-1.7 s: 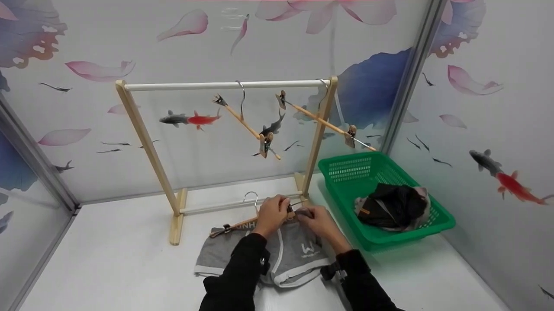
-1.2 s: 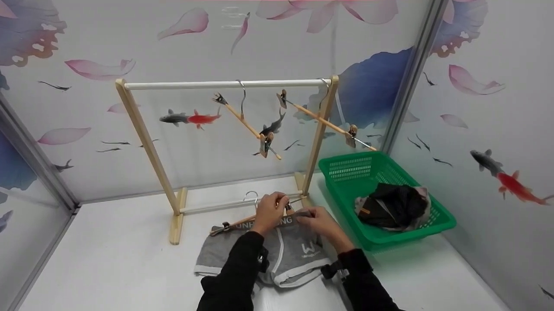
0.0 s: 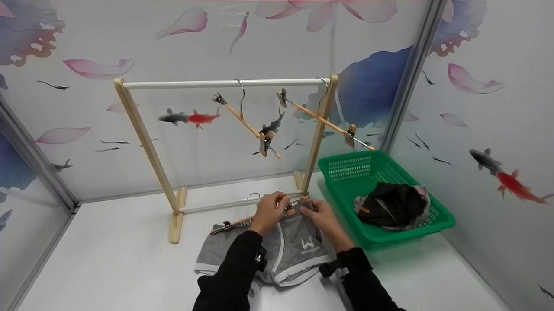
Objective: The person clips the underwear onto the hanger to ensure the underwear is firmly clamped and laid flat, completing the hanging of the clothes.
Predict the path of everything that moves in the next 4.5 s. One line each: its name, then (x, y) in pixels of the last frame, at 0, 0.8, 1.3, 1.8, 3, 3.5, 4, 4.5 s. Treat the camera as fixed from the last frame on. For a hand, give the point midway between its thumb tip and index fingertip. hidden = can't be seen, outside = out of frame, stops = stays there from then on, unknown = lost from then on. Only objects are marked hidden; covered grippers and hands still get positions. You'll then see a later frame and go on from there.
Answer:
left hand: (293, 198) (295, 204) (293, 208) (287, 211) (248, 214) (250, 220) (252, 218) (247, 223)
right hand: (304, 206) (307, 204) (308, 205) (308, 205) (297, 221) (297, 221) (296, 230) (296, 223)

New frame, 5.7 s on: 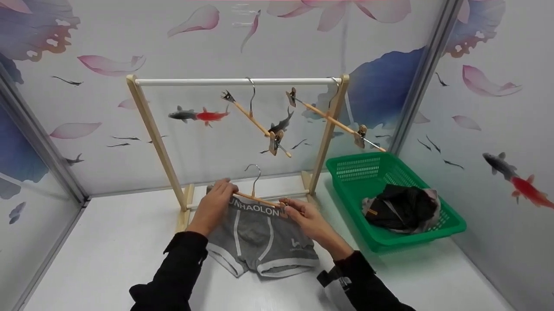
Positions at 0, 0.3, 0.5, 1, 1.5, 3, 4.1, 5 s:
gray boxer briefs: (256, 234) (252, 224) (248, 212) (241, 205) (228, 194) (189, 192) (187, 192) (180, 178)
wooden clip hanger: (254, 198) (248, 186) (243, 176) (235, 169) (216, 151) (162, 121) stops
left hand: (236, 193) (227, 174) (221, 168) (220, 162) (210, 142) (171, 107) (173, 120) (155, 131)
right hand: (286, 204) (281, 194) (277, 187) (267, 181) (244, 169) (166, 133) (169, 137) (197, 150)

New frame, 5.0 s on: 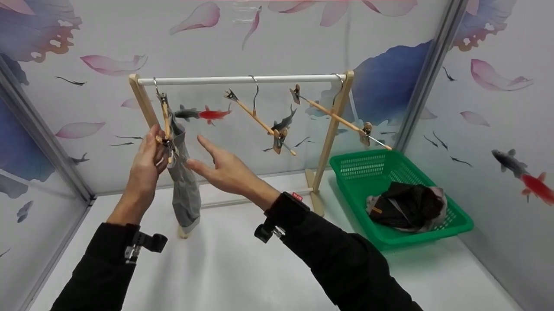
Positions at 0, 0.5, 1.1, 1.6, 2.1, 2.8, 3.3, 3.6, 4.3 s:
black striped underwear: (408, 206) (408, 206) (408, 206) (408, 206) (400, 210) (400, 212) (398, 210) (388, 204) (299, 227)
left hand: (158, 131) (211, 173) (315, 206) (373, 215) (390, 220) (389, 226) (387, 223) (371, 196) (323, 199)
right hand: (200, 149) (247, 167) (325, 174) (369, 178) (400, 200) (415, 212) (413, 204) (384, 180) (337, 187)

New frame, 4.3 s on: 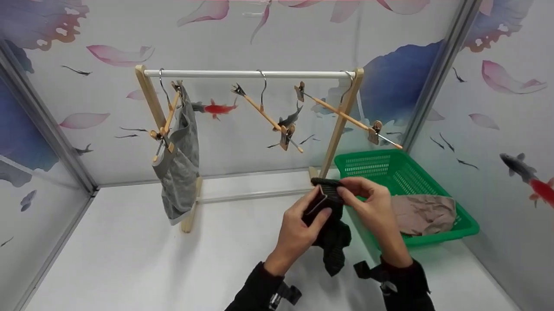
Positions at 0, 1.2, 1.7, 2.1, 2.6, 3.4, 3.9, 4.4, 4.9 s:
black striped underwear: (331, 225) (306, 238) (307, 235) (299, 230) (297, 227) (290, 251) (288, 257) stops
left hand: (328, 198) (302, 221) (284, 229) (255, 218) (225, 201) (239, 208) (241, 219) (243, 220) (258, 226)
right hand: (342, 186) (316, 207) (348, 190) (366, 183) (368, 185) (338, 201) (332, 216) (331, 215) (316, 227)

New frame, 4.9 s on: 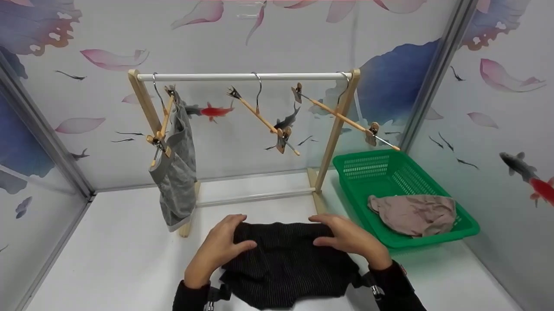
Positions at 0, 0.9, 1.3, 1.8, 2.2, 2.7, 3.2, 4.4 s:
left hand: (256, 230) (259, 264) (260, 262) (260, 228) (257, 171) (257, 131) (256, 115) (265, 106)
right hand: (315, 230) (323, 250) (322, 250) (318, 216) (307, 184) (295, 157) (291, 143) (304, 137)

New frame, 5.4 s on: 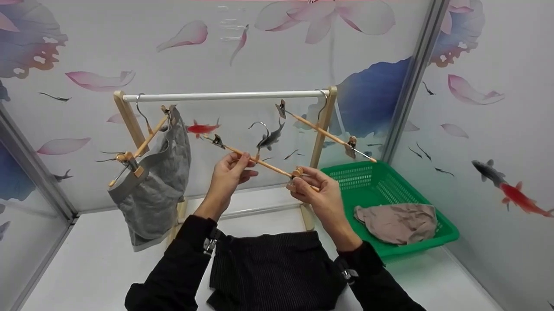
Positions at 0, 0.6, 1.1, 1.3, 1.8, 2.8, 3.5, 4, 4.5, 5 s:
black striped underwear: (274, 271) (274, 271) (274, 271) (274, 271) (274, 271) (274, 271) (274, 271) (274, 271) (259, 268) (260, 269)
wooden clip hanger: (258, 162) (270, 162) (272, 171) (272, 176) (271, 225) (254, 236) (257, 220) stops
left hand: (254, 157) (221, 156) (222, 157) (227, 165) (237, 217) (222, 236) (227, 222) (228, 224) stops
right hand: (301, 175) (316, 175) (316, 177) (315, 180) (309, 224) (290, 229) (291, 211) stops

